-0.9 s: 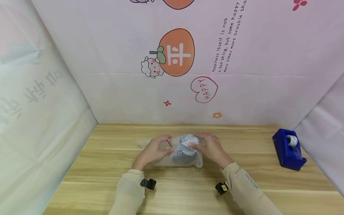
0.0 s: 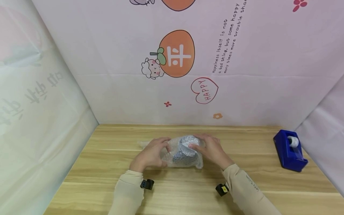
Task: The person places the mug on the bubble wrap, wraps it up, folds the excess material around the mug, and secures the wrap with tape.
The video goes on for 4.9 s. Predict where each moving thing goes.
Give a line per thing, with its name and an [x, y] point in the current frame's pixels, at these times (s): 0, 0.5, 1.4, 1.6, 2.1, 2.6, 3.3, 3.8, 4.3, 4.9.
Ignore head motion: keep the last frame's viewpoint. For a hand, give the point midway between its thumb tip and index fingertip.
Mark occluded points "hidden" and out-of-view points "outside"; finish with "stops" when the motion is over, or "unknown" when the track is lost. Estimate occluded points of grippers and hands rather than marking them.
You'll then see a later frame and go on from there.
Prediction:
left hand: [171, 160] [171, 155] [172, 154] [172, 153] [169, 153] [162, 144] [158, 148] [166, 139] [177, 135] [187, 139]

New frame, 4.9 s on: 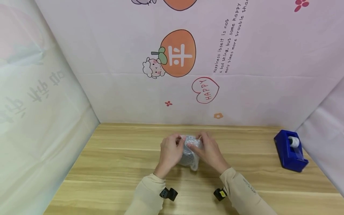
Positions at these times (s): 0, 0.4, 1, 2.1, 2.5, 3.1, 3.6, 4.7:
left hand: [188, 139] [188, 138] [182, 137] [192, 143] [194, 149] stops
right hand: [195, 142] [197, 142] [197, 142] [197, 149] [196, 151] [194, 152] [194, 154] [261, 141]

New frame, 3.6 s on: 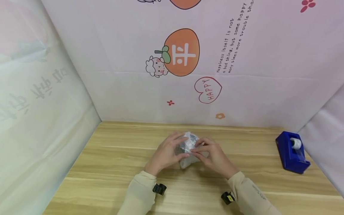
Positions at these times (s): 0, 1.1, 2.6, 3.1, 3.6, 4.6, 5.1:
right hand: [195, 153] [263, 142] [304, 157] [308, 159] [308, 163] unknown

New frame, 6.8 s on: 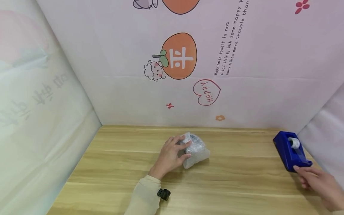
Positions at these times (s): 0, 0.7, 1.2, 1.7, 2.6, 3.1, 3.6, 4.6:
strip of clear tape: [297, 168] [230, 156] [197, 153] [194, 144] [192, 145] [193, 145] hidden hidden
right hand: [298, 169] [234, 159] [201, 153] [197, 142] [201, 144] [200, 143] [202, 146] [202, 151]

